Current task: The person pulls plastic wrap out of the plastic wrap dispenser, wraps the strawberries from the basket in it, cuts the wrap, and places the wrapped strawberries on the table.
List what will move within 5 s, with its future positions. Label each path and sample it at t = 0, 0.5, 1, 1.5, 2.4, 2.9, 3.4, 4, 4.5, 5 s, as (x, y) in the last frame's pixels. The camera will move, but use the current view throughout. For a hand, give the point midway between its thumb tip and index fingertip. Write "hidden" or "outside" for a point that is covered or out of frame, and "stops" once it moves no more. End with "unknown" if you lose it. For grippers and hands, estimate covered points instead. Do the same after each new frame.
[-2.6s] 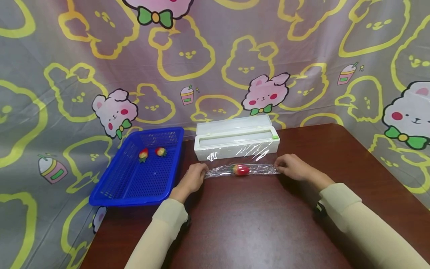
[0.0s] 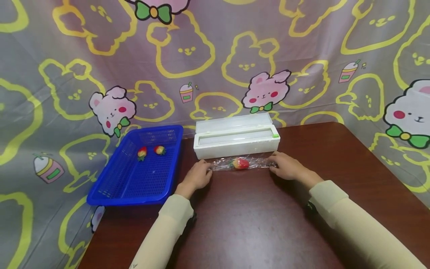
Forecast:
clear plastic wrap sheet: (240, 162) (243, 164) (242, 165) (242, 153) stops
left hand: (212, 170) (208, 171) (204, 172) (218, 156) (260, 142) (276, 138) (274, 137) (227, 142) (199, 144) (201, 148)
right hand: (268, 166) (273, 166) (278, 166) (275, 136) stops

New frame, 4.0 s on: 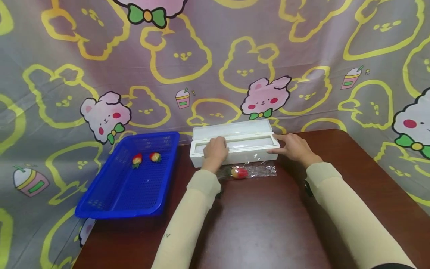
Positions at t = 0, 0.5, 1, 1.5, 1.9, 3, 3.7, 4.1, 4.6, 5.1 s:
red strawberry: (239, 173) (239, 173) (239, 173) (239, 173) (239, 173) (239, 168) (242, 185) (244, 194) stops
clear plastic wrap sheet: (242, 171) (242, 171) (242, 171) (242, 171) (242, 171) (240, 175) (239, 197) (244, 209) stops
left hand: (224, 149) (195, 151) (197, 156) (197, 156) (197, 156) (207, 176) (205, 191) (207, 198) (207, 198) (207, 194)
right hand: (271, 144) (272, 143) (271, 143) (272, 144) (273, 143) (270, 169) (279, 187) (281, 199) stops

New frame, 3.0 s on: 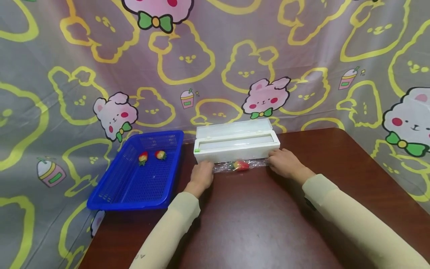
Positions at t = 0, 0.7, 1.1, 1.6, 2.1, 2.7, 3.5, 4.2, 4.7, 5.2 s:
red strawberry: (241, 165) (243, 181) (245, 189) (245, 190) (245, 188) (245, 185) (243, 180) stops
clear plastic wrap sheet: (241, 164) (240, 179) (243, 188) (243, 188) (243, 188) (243, 185) (242, 182) (240, 181) stops
left hand: (210, 172) (208, 186) (210, 193) (211, 192) (210, 189) (211, 185) (208, 184) (208, 179) (221, 182) (206, 187)
right hand: (271, 166) (279, 183) (281, 194) (280, 193) (280, 191) (280, 186) (277, 181) (273, 170) (259, 186) (273, 184)

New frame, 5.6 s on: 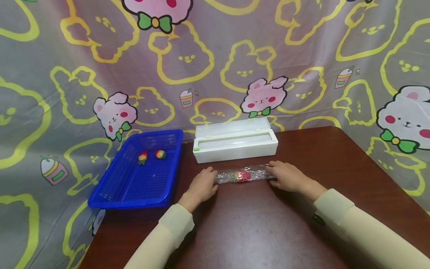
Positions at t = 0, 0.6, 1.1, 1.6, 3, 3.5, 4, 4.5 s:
left hand: (216, 183) (214, 180) (213, 178) (213, 175) (223, 170) (206, 174) (216, 171) (228, 171)
right hand: (269, 178) (270, 174) (275, 178) (274, 175) (264, 180) (265, 180) (246, 170) (242, 174)

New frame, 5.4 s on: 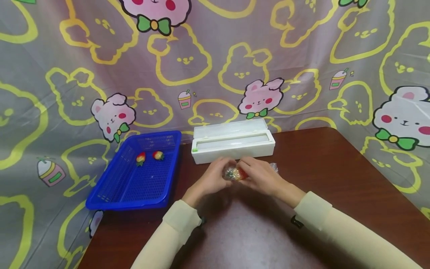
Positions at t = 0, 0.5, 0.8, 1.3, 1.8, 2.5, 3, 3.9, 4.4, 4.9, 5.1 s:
left hand: (234, 174) (227, 171) (226, 173) (231, 176) (235, 177) (237, 167) (237, 166) (238, 178) (235, 177) (238, 179) (240, 179)
right hand: (237, 176) (238, 176) (238, 176) (239, 177) (238, 179) (237, 176) (240, 178) (245, 180) (248, 173) (245, 177) (244, 177)

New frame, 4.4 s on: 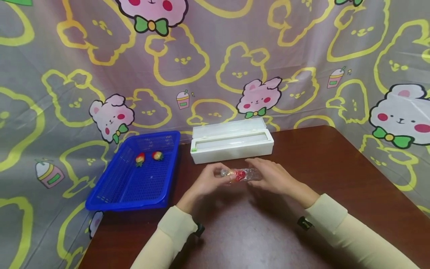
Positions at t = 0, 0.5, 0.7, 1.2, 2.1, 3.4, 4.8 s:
red strawberry: (238, 176) (241, 178) (243, 178) (244, 178) (242, 178) (245, 177) (293, 158)
clear plastic wrap sheet: (241, 176) (240, 177) (242, 178) (243, 178) (242, 178) (243, 177) (291, 158)
left hand: (233, 176) (237, 178) (239, 179) (239, 175) (237, 174) (241, 177) (224, 168)
right hand: (247, 172) (243, 176) (242, 176) (241, 178) (244, 177) (246, 181) (295, 162)

